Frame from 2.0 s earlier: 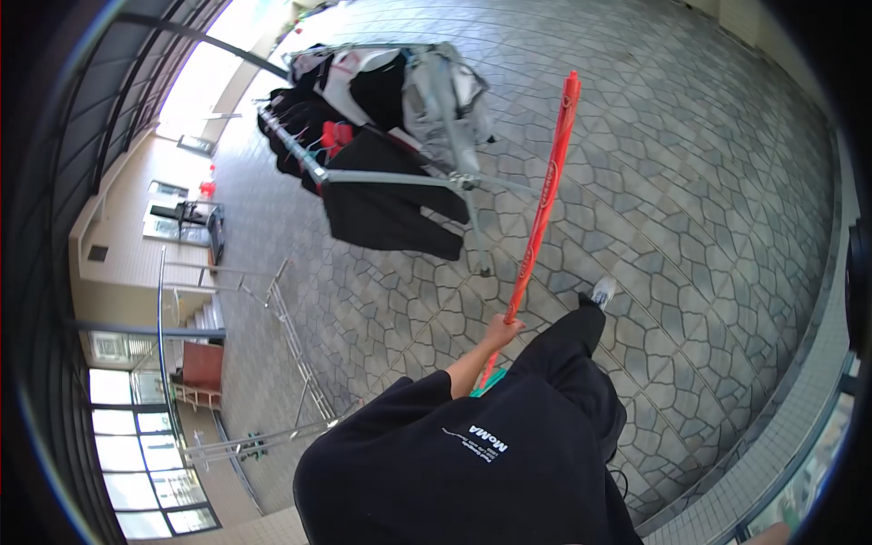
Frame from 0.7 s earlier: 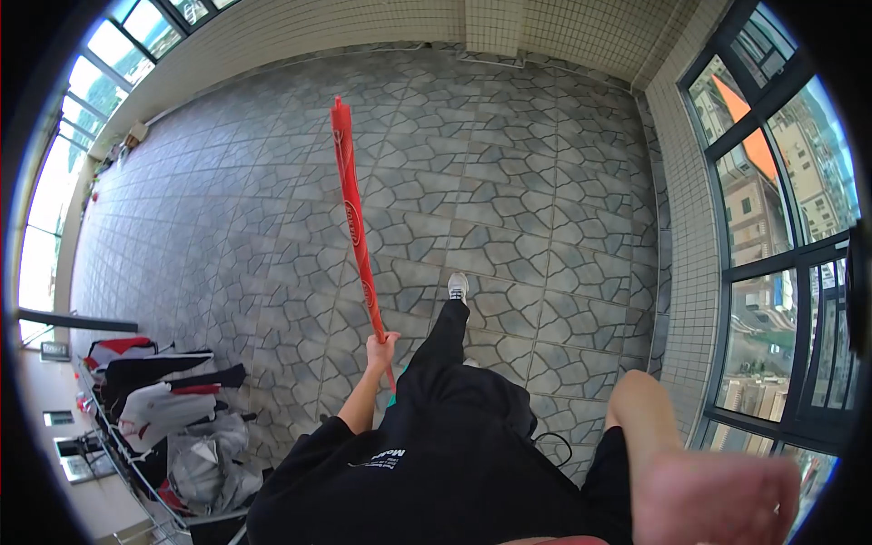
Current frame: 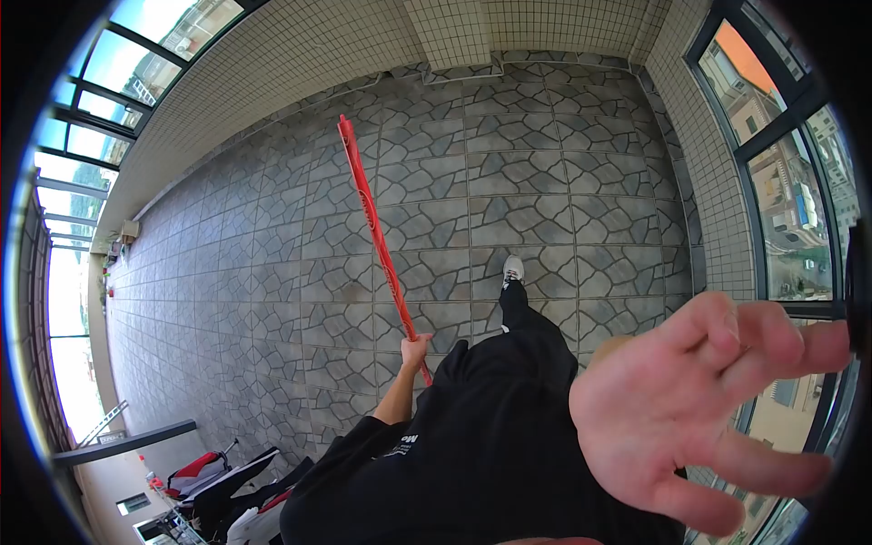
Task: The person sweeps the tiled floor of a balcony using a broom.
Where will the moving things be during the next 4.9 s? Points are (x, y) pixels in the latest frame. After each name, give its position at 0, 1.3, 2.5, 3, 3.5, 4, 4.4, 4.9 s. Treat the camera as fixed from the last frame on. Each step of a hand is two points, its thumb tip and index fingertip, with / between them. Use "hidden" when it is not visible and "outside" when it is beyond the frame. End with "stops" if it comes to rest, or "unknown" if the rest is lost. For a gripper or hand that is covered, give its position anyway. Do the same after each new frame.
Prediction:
red-handled broom with green head: (398, 300) outside (530, 15) (537, 35) outside (453, 40) (502, 67) (507, 19)
left hand: (428, 336)/(429, 337) (527, 24)/(519, 28) (537, 46)/(535, 42) (556, 70)/(549, 70) (499, 23)/(493, 27) (466, 71)/(464, 68) (520, 107)/(518, 104) (523, 58)/(524, 57)

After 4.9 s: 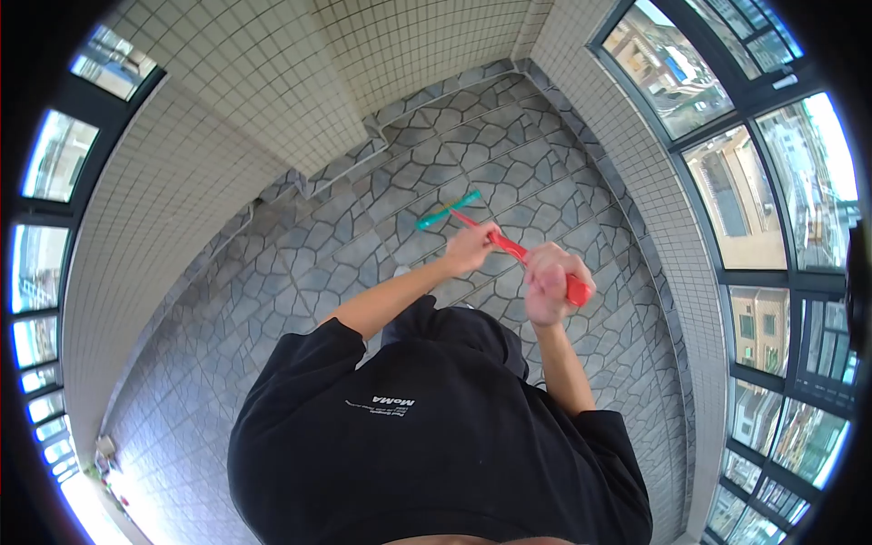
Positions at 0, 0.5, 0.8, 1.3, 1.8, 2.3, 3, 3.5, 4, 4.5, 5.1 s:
red-handled broom with green head: (496, 238) (427, 137) (434, 167) (499, 274) (559, 336) (444, 205) (382, 233) (478, 356) (521, 397) (471, 268) (512, 339)
left hand: (500, 246)/(497, 237) (351, 261)/(341, 257) (328, 411)/(336, 412) (453, 269)/(446, 262) (457, 290)/(450, 279) (332, 316)/(332, 319) (371, 270)/(368, 252) (486, 378)/(485, 348) (533, 391)/(525, 367) (425, 316)/(419, 298) (375, 378)/(368, 373)
right hand: (554, 268)/(547, 278) (446, 153)/(448, 161) (462, 212)/(467, 217) (523, 341)/(529, 346) (636, 365)/(623, 381) (598, 168)/(573, 202) (402, 294)/(409, 293) (516, 434)/(517, 431) (583, 461)/(575, 465) (492, 298)/(491, 299) (537, 388)/(536, 384)

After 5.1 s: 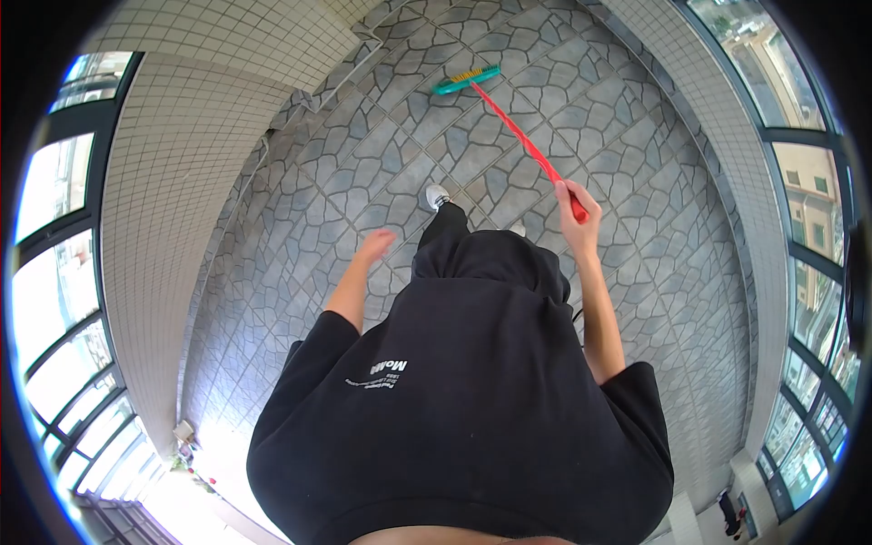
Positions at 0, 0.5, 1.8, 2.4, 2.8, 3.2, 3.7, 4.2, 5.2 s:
red-handled broom with green head: (516, 131) (590, 240) (351, 135) (467, 183) (610, 269) (618, 271) (546, 184) (641, 313) (584, 315)
left hand: (396, 236)/(391, 236) (530, 238)/(529, 223) (389, 182)/(408, 193) (476, 186)/(464, 180) (610, 263)/(598, 256) (612, 253)/(605, 235) (565, 203)/(556, 192) (648, 323)/(645, 309) (589, 310)/(576, 287)
right hand: (561, 186)/(561, 185) (638, 280)/(634, 281) (391, 188)/(410, 195) (491, 242)/(499, 260) (661, 335)/(663, 354) (683, 361)/(672, 373) (553, 243)/(555, 255) (678, 363)/(667, 380) (612, 387)/(621, 394)

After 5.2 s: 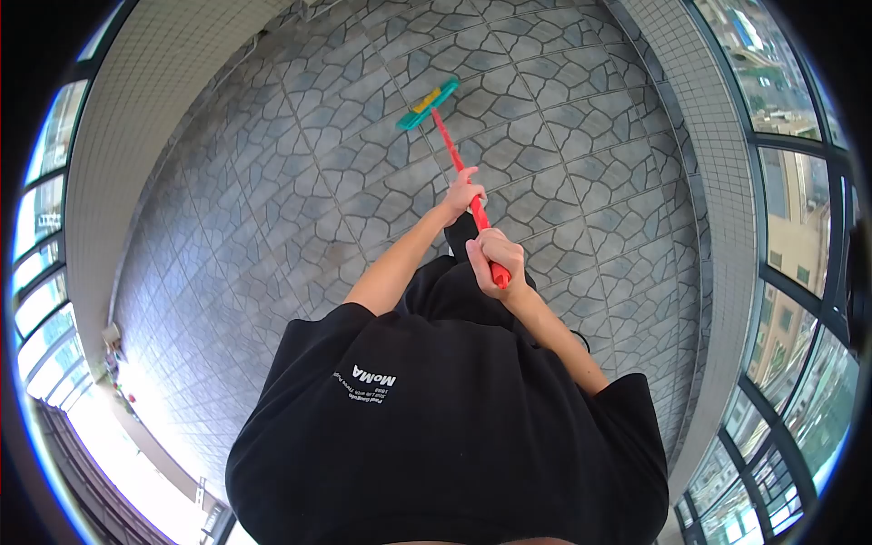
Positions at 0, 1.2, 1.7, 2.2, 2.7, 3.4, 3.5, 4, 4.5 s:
red-handled broom with green head: (461, 168) (584, 338) (590, 260) (609, 334) (616, 298) (490, 157) (476, 135) (387, 63) outside
left hand: (482, 193)/(475, 171) (592, 333)/(592, 316) (598, 255)/(594, 239) (625, 338)/(609, 323) (446, 270)/(436, 264) (406, 299)/(408, 299) (401, 283)/(403, 284) (355, 147)/(354, 148) (339, 72)/(338, 73)
right hand: (473, 246)/(486, 262) (613, 412)/(621, 426) (616, 338)/(622, 355) (643, 393)/(640, 412) (721, 270)/(692, 277) (466, 69)/(462, 103) (448, 64)/(446, 94) (362, 63)/(359, 84) outside

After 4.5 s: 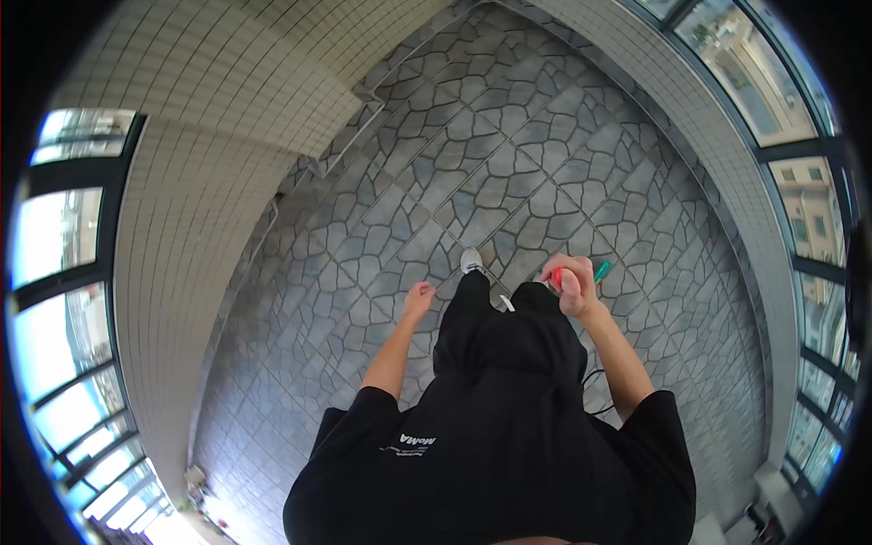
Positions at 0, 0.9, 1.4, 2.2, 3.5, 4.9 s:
red-handled broom with green head: (565, 279) (583, 397) (618, 414) (653, 446) (701, 489) (683, 527)
left hand: (433, 289)/(428, 285) (535, 338)/(539, 330) (587, 353)/(589, 343) (626, 415)/(630, 405) (699, 467)/(702, 460) (600, 479)/(595, 473)
right hand: (558, 270)/(545, 277) (618, 531)/(610, 517) (636, 516)/(629, 506) (673, 500)/(668, 500) (718, 519)/(710, 523) (719, 538)/(709, 538)

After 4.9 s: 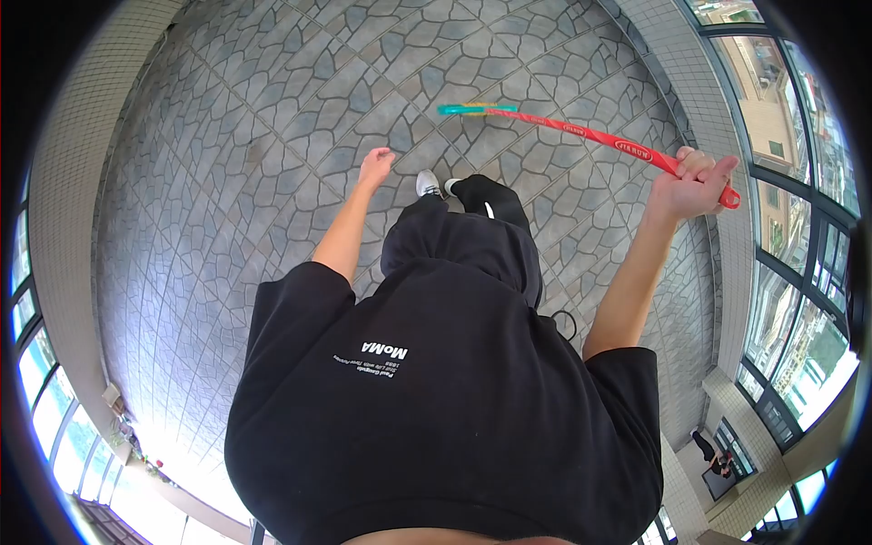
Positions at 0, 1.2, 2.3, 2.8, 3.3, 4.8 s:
red-handled broom with green head: (579, 131) (644, 239) (629, 124) (682, 201) (637, 129) outside
left hand: (392, 154)/(387, 151) (643, 240)/(631, 221) (451, 255)/(445, 251) (470, 210)/(461, 207) (391, 203)/(390, 202) outside
right hand: (741, 165)/(707, 188) (701, 289)/(695, 308) (662, 144)/(654, 159) (749, 199)/(740, 221) (702, 80)/(700, 108) unknown

